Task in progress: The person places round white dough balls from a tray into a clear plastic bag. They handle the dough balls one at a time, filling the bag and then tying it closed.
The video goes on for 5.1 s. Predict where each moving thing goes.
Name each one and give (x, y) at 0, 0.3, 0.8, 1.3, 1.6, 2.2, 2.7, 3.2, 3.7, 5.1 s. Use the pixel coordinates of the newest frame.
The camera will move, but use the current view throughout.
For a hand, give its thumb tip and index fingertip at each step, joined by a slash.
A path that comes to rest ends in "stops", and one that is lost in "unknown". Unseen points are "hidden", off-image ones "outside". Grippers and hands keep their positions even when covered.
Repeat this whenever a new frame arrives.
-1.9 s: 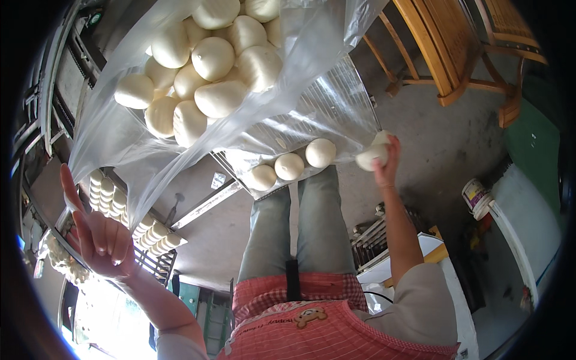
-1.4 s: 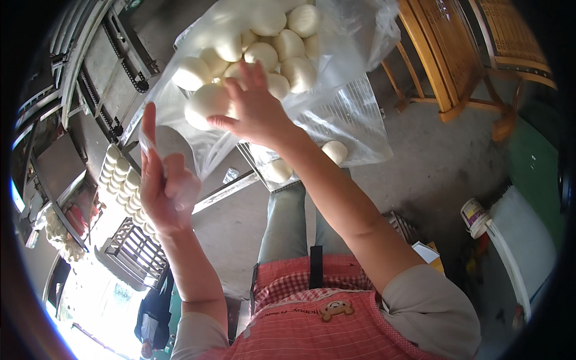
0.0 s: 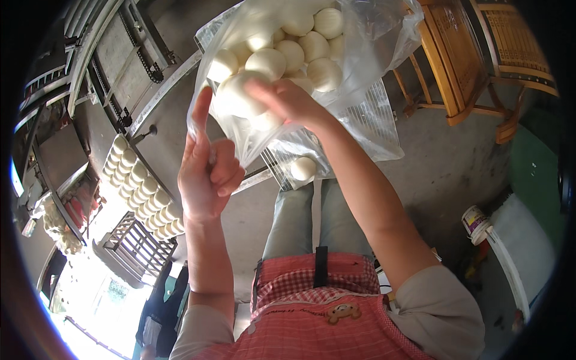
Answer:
clear plastic bag: (279, 67) (245, 71) (242, 74) (251, 60) (156, 180) (122, 320) (109, 260) (93, 241) (98, 233) (100, 239)
translucent tray liner sheet: (351, 130) (351, 130) (328, 142) (258, 83) stops
pair of white dough balls: (245, 96) (215, 91) (215, 91) hidden hidden hidden hidden hidden hidden hidden
white dough ball: (303, 167) (303, 167) (319, 110) (337, 39) (262, 104) hidden hidden hidden hidden hidden
pair of white dough balls: hidden hidden hidden hidden hidden (136, 124) (136, 124) (141, 121) (148, 106) hidden
left hand: (196, 131)/(208, 94) (146, 109)/(168, 69) (155, 121)/(175, 84) (171, 145)/(188, 139) (124, 261)/(149, 268) (116, 333)/(114, 324) (102, 278)/(104, 273) (94, 258)/(97, 252) (97, 257)/(99, 249) (98, 266)/(100, 257)
right hand: (250, 89)/(261, 101) (324, 103)/(320, 110) (296, 211)/(293, 209) (366, 25)/(377, 13) unknown

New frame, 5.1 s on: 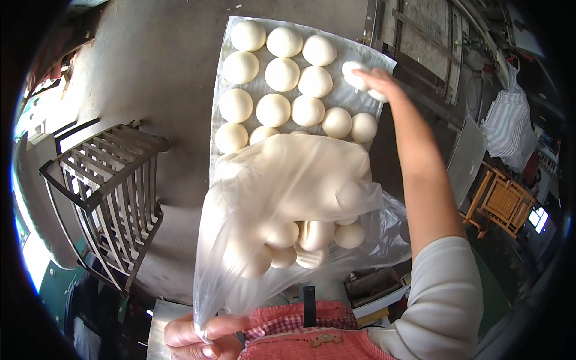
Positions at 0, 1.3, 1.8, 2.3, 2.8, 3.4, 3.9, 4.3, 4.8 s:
clear plastic bag: (292, 216) (216, 228) (219, 206) (198, 239) (207, 228) (198, 226) (223, 255) (228, 232) (235, 229)
pair of white dough balls: (302, 46) (291, 43) (300, 27) (300, 257) hidden hidden hidden hidden hidden
pair of white dough balls: (244, 51) (244, 51) (244, 51) (244, 51) (244, 51) (197, 22) (282, 251) (247, 261) (249, 257)
left hand: (209, 357)/(233, 311) (207, 352)/(236, 323) (179, 348)/(208, 342) (196, 347)/(218, 303) (201, 348)/(231, 322) (196, 356)/(206, 333) (201, 345)/(219, 306) (202, 351)/(234, 328) (193, 349)/(215, 328)
right hand: (353, 72)/(370, 77) (277, 54)/(311, 34) (279, 24)/(309, 20) (302, 286)/(296, 227) (231, 94)/(220, 59) (201, 28)/(217, 17) (285, 276)/(301, 236) (270, 87)/(312, 64) (286, 54)/(300, 64)

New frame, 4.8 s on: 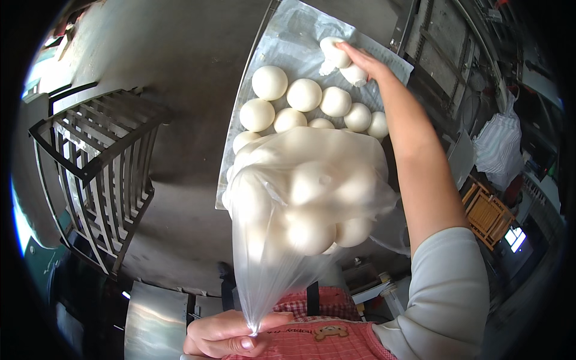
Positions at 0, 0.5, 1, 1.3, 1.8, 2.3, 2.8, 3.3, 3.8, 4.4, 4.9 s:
clear plastic bag: (308, 202) (350, 241) (366, 255) (362, 249) (372, 280) (386, 262) (367, 251) (376, 235) (372, 223) (361, 215) (369, 215)
pair of white dough balls: (326, 231) (367, 260) (377, 267) (364, 254) hidden hidden hidden hidden hidden hidden hidden
pair of white dough balls: (343, 61) (466, 152) (388, 202) (422, 259) hidden hidden hidden hidden hidden hidden hidden
left hand: (252, 345)/(277, 316) (274, 338)/(279, 281) (268, 336)/(278, 289) (256, 336)/(273, 329) (350, 339)/(353, 335) (407, 288)/(402, 272) (382, 324)/(382, 323) (380, 252)/(371, 242) (321, 221)/(323, 216) (308, 261)/(311, 263) (350, 257)/(361, 244)
right hand: (338, 44)/(340, 57) (494, 151)/(456, 120) (381, 219)/(410, 185) (417, 281)/(421, 273) (362, 307)/(369, 300) (368, 311)/(367, 314) (367, 261)/(372, 263) (378, 262)/(386, 268) (395, 254)/(396, 258) (364, 244)/(350, 249) (356, 256)/(360, 253)

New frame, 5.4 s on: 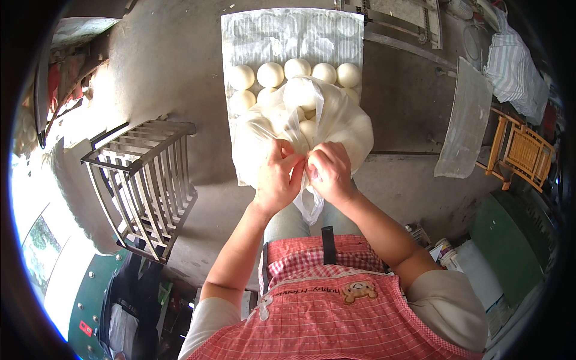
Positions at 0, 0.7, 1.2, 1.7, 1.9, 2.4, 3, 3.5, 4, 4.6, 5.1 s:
clear plastic bag: (303, 129) (301, 126) (304, 128) (306, 146) (312, 165) (438, 174) (468, 136) (475, 134) (475, 140) stops
left hand: (302, 163)/(304, 157) (296, 155)/(297, 150) (291, 160)/(293, 151) (276, 220)/(275, 214) (286, 217)/(291, 205) unknown
right hand: (314, 163)/(318, 167) (312, 158)/(319, 161) (311, 160)/(312, 155) (310, 201)/(314, 195) (358, 242)/(366, 237) (477, 214)/(476, 211) (497, 161)/(497, 164) (501, 167)/(504, 166) (373, 288)/(370, 288) (366, 315)/(364, 314) (379, 302)/(378, 303)

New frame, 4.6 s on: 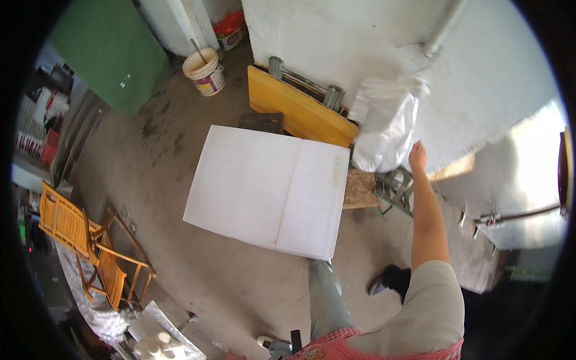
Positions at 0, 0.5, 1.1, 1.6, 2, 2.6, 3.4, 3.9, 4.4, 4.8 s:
clear plastic bag: (387, 124) (383, 143) hidden hidden hidden hidden outside outside outside outside
left hand: (243, 348)/(230, 342) (272, 341)/(258, 336) unknown
right hand: (421, 142)/(421, 142) (376, 198)/(380, 196) unknown

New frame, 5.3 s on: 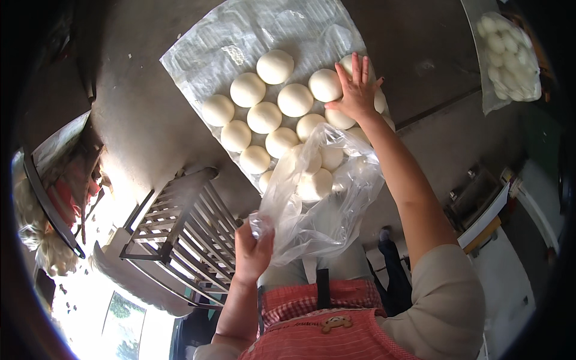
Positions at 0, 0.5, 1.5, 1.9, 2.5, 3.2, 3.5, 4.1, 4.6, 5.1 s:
clear plastic bag: (320, 193) (315, 194) (315, 206) (302, 212) (236, 208) (220, 212) (237, 211) (229, 211) (239, 230) (276, 242)
pair of white dough balls: (340, 79) (345, 30) (343, 194) (331, 200) hidden hidden hidden hidden hidden hidden
pair of white dough balls: (353, 112) (353, 112) (351, 102) (354, 127) hidden hidden hidden hidden hidden hidden
pair of white dough balls: (261, 78) (261, 78) (261, 78) (261, 78) (258, 77) (289, 201) hidden hidden hidden hidden
pair of white dough balls: (280, 109) (280, 109) (280, 109) (280, 109) (280, 109) (280, 109) (280, 109) (266, 71) (291, 222) hidden
left hand: (268, 228)/(272, 228) (258, 224)/(262, 229) (245, 262)/(248, 269) (227, 253)/(236, 269) (209, 248)/(221, 263) (184, 231)/(199, 237) (206, 260)/(218, 268) (200, 258)/(212, 266) (214, 284)/(226, 287) (237, 314)/(245, 321)
right hand: (330, 96)/(341, 70) (344, 26)/(345, 36) (341, 120)/(353, 97) (375, 121)/(347, 119) (250, 105)/(254, 69) (286, 169)/(274, 162) (261, 149)/(266, 127) (243, 64)/(268, 70) (306, 209)/(301, 168) (375, 230)/(365, 200)

